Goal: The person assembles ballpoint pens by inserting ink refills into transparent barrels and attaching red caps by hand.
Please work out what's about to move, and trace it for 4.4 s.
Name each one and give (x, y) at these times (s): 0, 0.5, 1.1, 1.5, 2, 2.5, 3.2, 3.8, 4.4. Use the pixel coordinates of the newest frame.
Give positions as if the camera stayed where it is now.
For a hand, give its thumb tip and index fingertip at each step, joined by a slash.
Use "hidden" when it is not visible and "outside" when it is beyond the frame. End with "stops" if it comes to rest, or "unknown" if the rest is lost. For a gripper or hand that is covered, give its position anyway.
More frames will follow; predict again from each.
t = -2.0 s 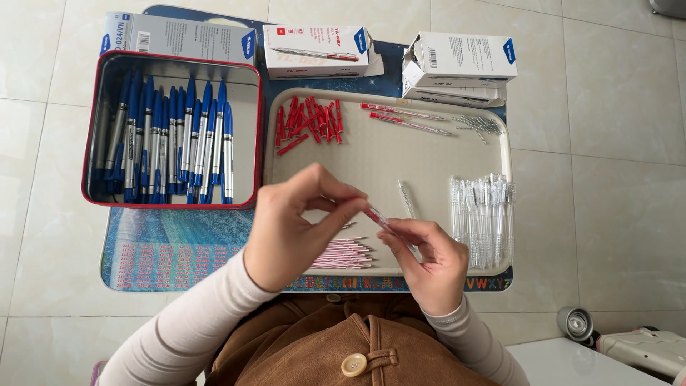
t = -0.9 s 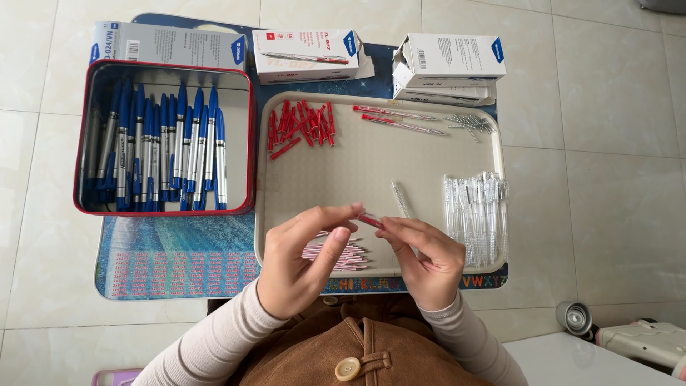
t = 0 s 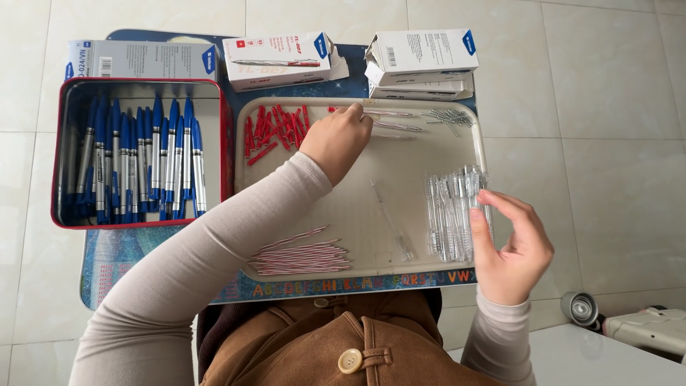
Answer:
red pen cap: (350, 150) (354, 120) stops
clear pen barrel: (392, 220) (392, 220) (392, 220) (379, 216) (388, 205) (367, 216) (385, 213) stops
red-striped ink refill: (292, 238) (291, 240) (291, 241) (289, 234) (253, 247) (267, 241) hidden hidden hidden
left hand: (350, 137)/(355, 132) (327, 222)/(313, 211) (290, 240)/(282, 241) (288, 246)/(284, 245) (274, 248)/(271, 257) (288, 241)/(288, 244) (298, 148)/(301, 145) (290, 149)/(291, 147) (305, 169)/(298, 161)
right hand: (471, 207)/(484, 196) (483, 201)/(486, 194) (420, 216)/(420, 208) (386, 229)/(391, 218) (397, 208)/(390, 202) (379, 219)/(371, 210) (400, 212)/(392, 204) (393, 219)/(387, 213) (395, 215)/(388, 210)

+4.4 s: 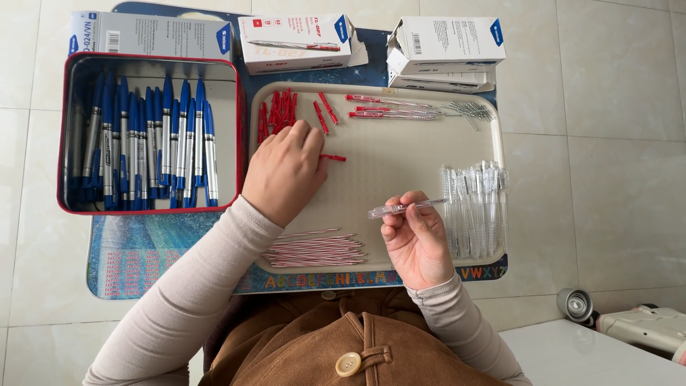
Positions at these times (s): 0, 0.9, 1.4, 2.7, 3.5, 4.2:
clear pen barrel: (407, 207) (406, 204) (404, 206) (401, 233) (396, 242) (411, 156)
red pen cap: (331, 158) (355, 219) (350, 216) (371, 239) (364, 249) (378, 154)
left hand: (319, 158)/(312, 150) (334, 218)/(339, 224) (320, 216)/(331, 227) (354, 250)/(364, 240) (348, 254)/(360, 243) (367, 156)/(366, 155)
right hand: (411, 209)/(405, 203) (413, 207)/(405, 199) (411, 210)/(403, 202) (393, 234)/(397, 231) (381, 248)/(379, 243) (391, 222)/(389, 196)

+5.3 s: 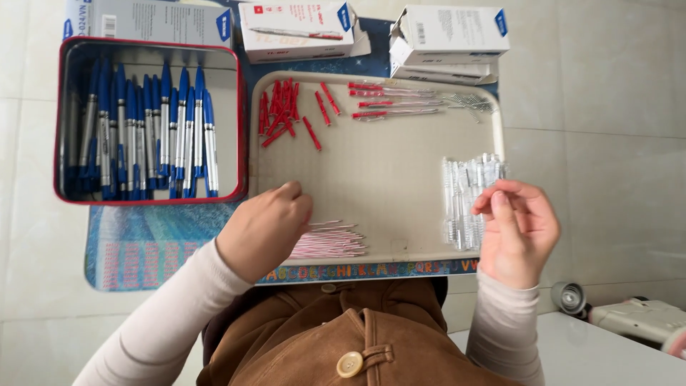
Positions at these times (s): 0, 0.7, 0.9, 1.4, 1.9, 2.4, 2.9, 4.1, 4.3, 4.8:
red-striped ink refill: hidden (308, 219) (314, 218) (367, 238) (387, 241) (389, 235) (376, 227) (351, 226) (356, 236) (345, 229)
small metal spring: hidden hidden hidden (431, 198) (415, 193) (414, 195) (398, 202) (371, 210) (379, 224) (370, 214)
clear pen barrel: hidden hidden hidden hidden hidden hidden hidden (413, 188) (437, 196) (425, 191)
left hand: (300, 225)/(296, 222) (276, 221)/(285, 227) (280, 228)/(293, 230) (354, 261)/(375, 226) (370, 269)/(388, 238) (368, 266)/(386, 236) (363, 251)/(380, 222) (349, 241)/(359, 222) (350, 247)/(365, 233) (341, 239)/(356, 224)
right hand: (497, 196)/(500, 184) (474, 119)/(475, 121) (474, 118)/(476, 121) (426, 207)/(415, 209) (411, 207)/(406, 210) (413, 207)/(406, 210) (394, 215)/(389, 214) (416, 209)/(422, 215) (435, 183)/(429, 195) (422, 192)/(416, 203)

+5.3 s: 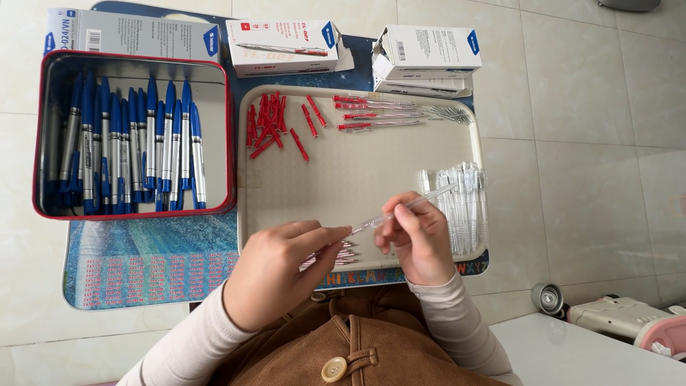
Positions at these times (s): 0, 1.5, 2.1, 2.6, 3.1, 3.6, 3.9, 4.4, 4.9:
clear pen barrel: (403, 209) (382, 197) (378, 196) (373, 202) (375, 205) (385, 204) (378, 208) (382, 211) (378, 195)
red pen cap: (299, 145) (293, 186) (330, 202) (342, 203) (354, 208) (359, 215) (354, 215) (355, 217) (360, 192)
left hand: (337, 245)/(350, 233) (280, 193)/(285, 191) (318, 202)/(320, 200) (321, 202)/(326, 198) (331, 209)/(343, 199) (341, 220)/(349, 210) (338, 215)/(347, 209) (344, 222)/(348, 212) (340, 192)/(336, 194)
right hand: (396, 209)/(387, 213) (382, 195)/(366, 189) (379, 196)/(364, 192) (373, 201)/(358, 195) (374, 204)/(357, 201) (377, 204)/(364, 205) (370, 205)/(362, 208) (368, 208)/(358, 211) (364, 208)/(356, 193)

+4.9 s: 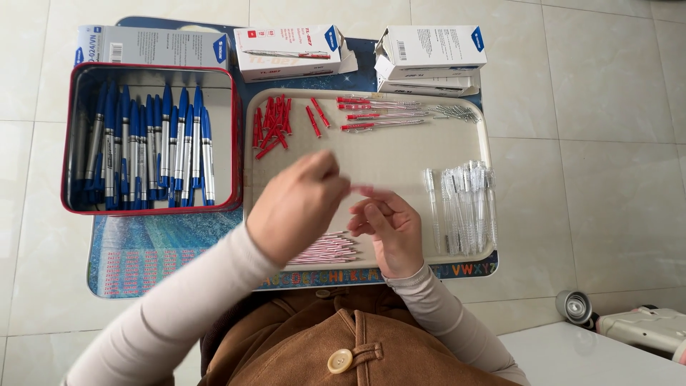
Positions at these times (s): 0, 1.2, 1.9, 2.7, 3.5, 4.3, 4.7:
clear pen barrel: (381, 194) (384, 127) stops
red pen cap: (360, 190) (351, 122) stops
red-striped ink refill: hidden (308, 235) (312, 219) (309, 213) stops
left hand: (342, 191)/(338, 192) (305, 240)/(299, 237) (305, 223)/(298, 225) (298, 217)/(297, 219) stops
right hand: (367, 206)/(360, 192) (372, 200)/(366, 191) (473, 128)/(474, 120) (469, 123)/(470, 119) (466, 127)/(468, 123) (469, 133)/(464, 120) (466, 136)/(464, 115)

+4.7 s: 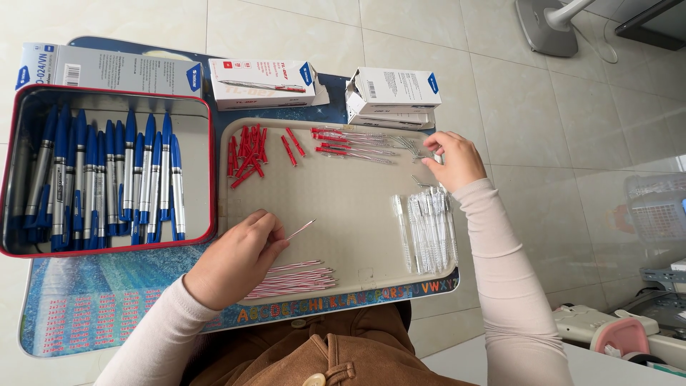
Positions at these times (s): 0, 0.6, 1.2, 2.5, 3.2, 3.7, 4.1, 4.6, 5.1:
red-striped ink refill: (288, 238) (288, 238) (322, 240) (301, 243) (331, 238) (370, 254) (354, 249) (371, 260) (360, 255)
small metal spring: hidden hidden hidden hidden hidden hidden hidden (395, 227) (376, 240)
left hand: (278, 243)/(278, 245) (278, 243)/(278, 245) (316, 250)/(308, 250) (294, 253)/(286, 255) (327, 259)/(339, 226) (362, 275)/(378, 244) (352, 265)/(362, 244) (361, 283)/(376, 252) (355, 275)/(364, 256)
right hand: (427, 162)/(424, 145) (412, 163)/(417, 145) (417, 211)/(402, 219) (367, 161)/(359, 157) (355, 211)/(358, 208) (369, 264)/(378, 263) (365, 264)/(355, 247) (391, 237)/(384, 233) (386, 254)/(370, 231)

